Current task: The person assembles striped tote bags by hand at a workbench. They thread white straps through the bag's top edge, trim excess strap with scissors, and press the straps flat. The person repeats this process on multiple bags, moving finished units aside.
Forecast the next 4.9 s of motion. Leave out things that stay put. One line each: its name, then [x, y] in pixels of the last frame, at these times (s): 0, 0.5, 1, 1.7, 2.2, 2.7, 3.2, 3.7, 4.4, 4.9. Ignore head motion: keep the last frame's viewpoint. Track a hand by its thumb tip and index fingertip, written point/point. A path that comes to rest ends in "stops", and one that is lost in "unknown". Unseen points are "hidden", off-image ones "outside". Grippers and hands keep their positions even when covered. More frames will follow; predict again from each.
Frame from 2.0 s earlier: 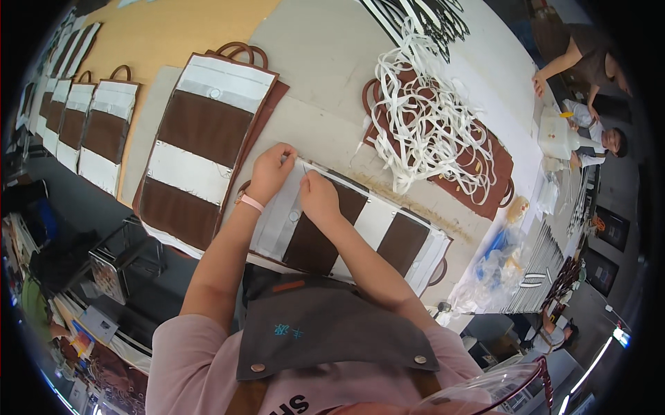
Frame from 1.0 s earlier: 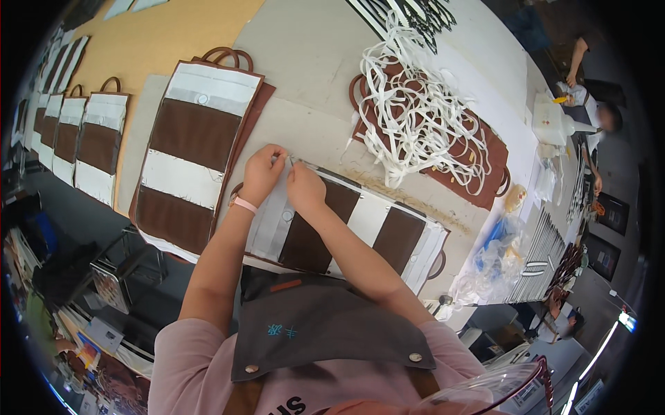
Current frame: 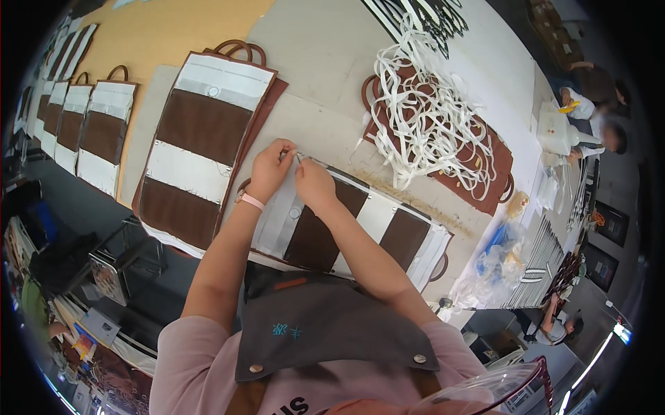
brown and white striped tote bag panel: [350, 225] [350, 222] [350, 225] [357, 234] [352, 228] [351, 225] [331, 216] [333, 219] [339, 220] [341, 221]
small thread scissors: [299, 160] [310, 159] [298, 163] [391, 302] hidden hidden hidden hidden hidden hidden
left hand: [293, 152]/[291, 146] [290, 150]/[288, 145] [291, 151]/[289, 146] [272, 135]/[272, 130] [266, 143]/[268, 130] [296, 190]/[295, 163] [295, 190]/[298, 165] [291, 189]/[294, 164] [291, 187]/[292, 164] [291, 183]/[293, 159]
right hand: [298, 167]/[301, 171] [307, 164]/[310, 168] [296, 169]/[298, 173] [405, 291]/[403, 287] [423, 315]/[437, 313] [312, 169]/[314, 156] [309, 164]/[309, 158] [299, 163]/[298, 156] [296, 159]/[297, 153] [304, 167]/[300, 159]

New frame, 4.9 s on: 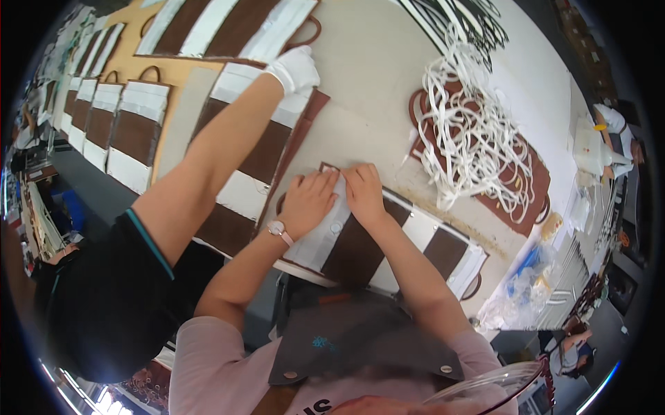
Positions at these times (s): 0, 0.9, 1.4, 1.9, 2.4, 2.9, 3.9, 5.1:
left hand: [333, 196]/[336, 172] [322, 186]/[332, 170] [327, 196]/[337, 176] [330, 200]/[340, 177] [329, 198]/[336, 173] [328, 199]/[340, 178] [329, 198]/[340, 177] [323, 194]/[332, 170]
right hand: [347, 181]/[343, 173] [342, 186]/[338, 174] [350, 181]/[354, 171] [351, 184]/[348, 175] [351, 188]/[347, 177] [351, 189]/[353, 179] [353, 197]/[349, 181] [344, 195]/[340, 175]

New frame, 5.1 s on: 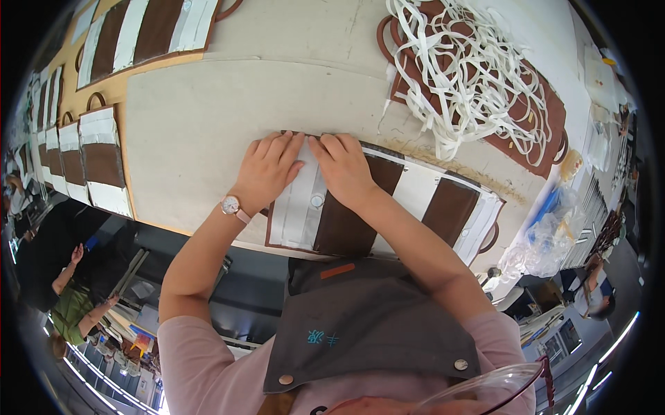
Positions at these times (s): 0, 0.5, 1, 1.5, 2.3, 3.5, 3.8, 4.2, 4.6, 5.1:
left hand: [299, 163]/[302, 134] [296, 162]/[304, 136] [297, 161]/[305, 136] [298, 159]/[302, 134] [299, 157]/[304, 131] [321, 168]/[327, 141] [321, 169]/[324, 142] [320, 166]/[321, 138] [331, 173]/[337, 147] [331, 171]/[335, 143]
right hand: [323, 160]/[312, 139] [323, 160]/[311, 140] [324, 160]/[310, 139] [322, 159]/[309, 139] [328, 166]/[319, 143] [333, 141]/[333, 136] [338, 151]/[332, 142] [337, 154]/[334, 146] [348, 143]/[349, 139] [352, 154]/[346, 142]

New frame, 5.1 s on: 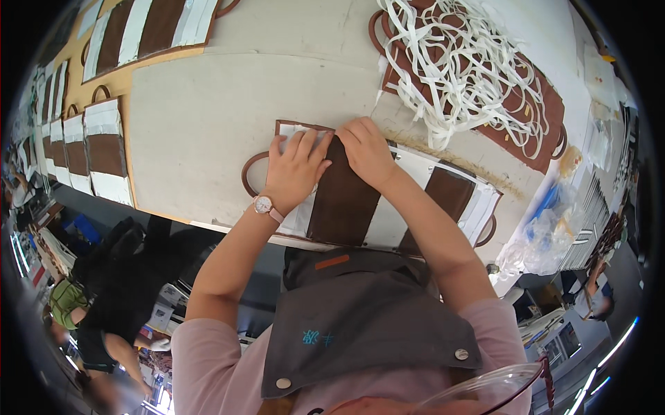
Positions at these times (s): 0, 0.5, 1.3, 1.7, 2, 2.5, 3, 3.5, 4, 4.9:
left hand: [325, 161]/[329, 133] [324, 156]/[324, 129] [335, 164]/[336, 137] [335, 164]/[336, 135] [335, 162]/[332, 135] [320, 155]/[316, 129] [341, 164]/[347, 140] [341, 164]/[342, 138] [337, 158]/[341, 134] [358, 170]/[368, 147]
right hand: [346, 144]/[340, 132] [341, 153]/[337, 144] [345, 132]/[346, 129] [353, 149]/[343, 139] [349, 149]/[341, 135] [342, 152]/[339, 142] [364, 142]/[364, 135] [369, 155]/[359, 142] [368, 154]/[357, 140] [381, 147]/[379, 139]

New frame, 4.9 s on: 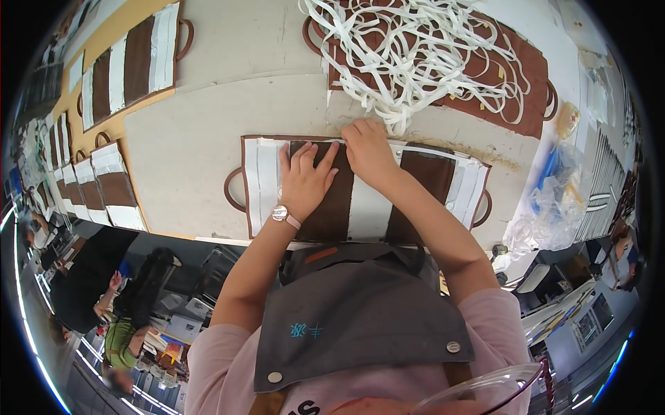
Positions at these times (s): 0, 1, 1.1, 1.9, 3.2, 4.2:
brown and white striped tote bag panel: [369, 190] [369, 192] [369, 191] [358, 196] stops
left hand: [333, 169]/[336, 145] [314, 165]/[317, 142] [312, 165]/[313, 142] [308, 176]/[312, 155] [326, 175]/[323, 152] [334, 169]/[335, 151]
right hand: [350, 143]/[345, 136] [356, 160]/[343, 145] [356, 160]/[343, 145] [350, 150]/[350, 145] [339, 169]/[333, 160] [352, 160]/[346, 152]

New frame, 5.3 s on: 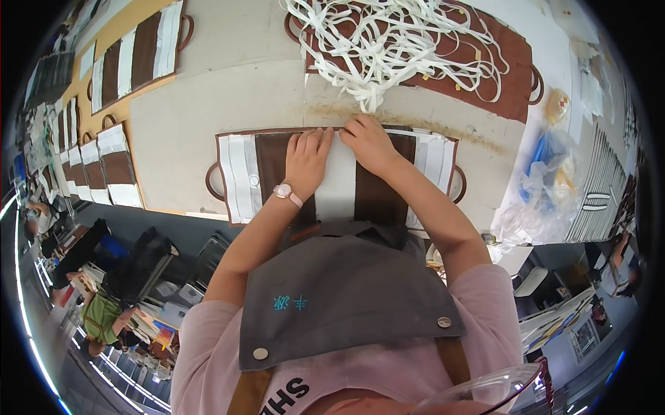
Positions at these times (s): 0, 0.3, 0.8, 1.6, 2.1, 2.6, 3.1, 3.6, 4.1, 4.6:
left hand: [320, 149]/[327, 128] [322, 152]/[327, 131] [356, 164]/[361, 139] [357, 164]/[356, 139] [356, 161]/[353, 134] [342, 155]/[345, 135] [358, 160]/[366, 139] [359, 156]/[363, 134] [358, 156]/[370, 137] [369, 163]/[377, 141]
right hand: [351, 142]/[347, 138] [365, 135]/[359, 130] [373, 130]/[371, 127] [372, 152]/[369, 144] [370, 149]/[366, 143] [367, 149]/[364, 143] [375, 140]/[371, 134] [375, 152]/[372, 146] [392, 141]/[394, 135] [389, 142]/[387, 135]

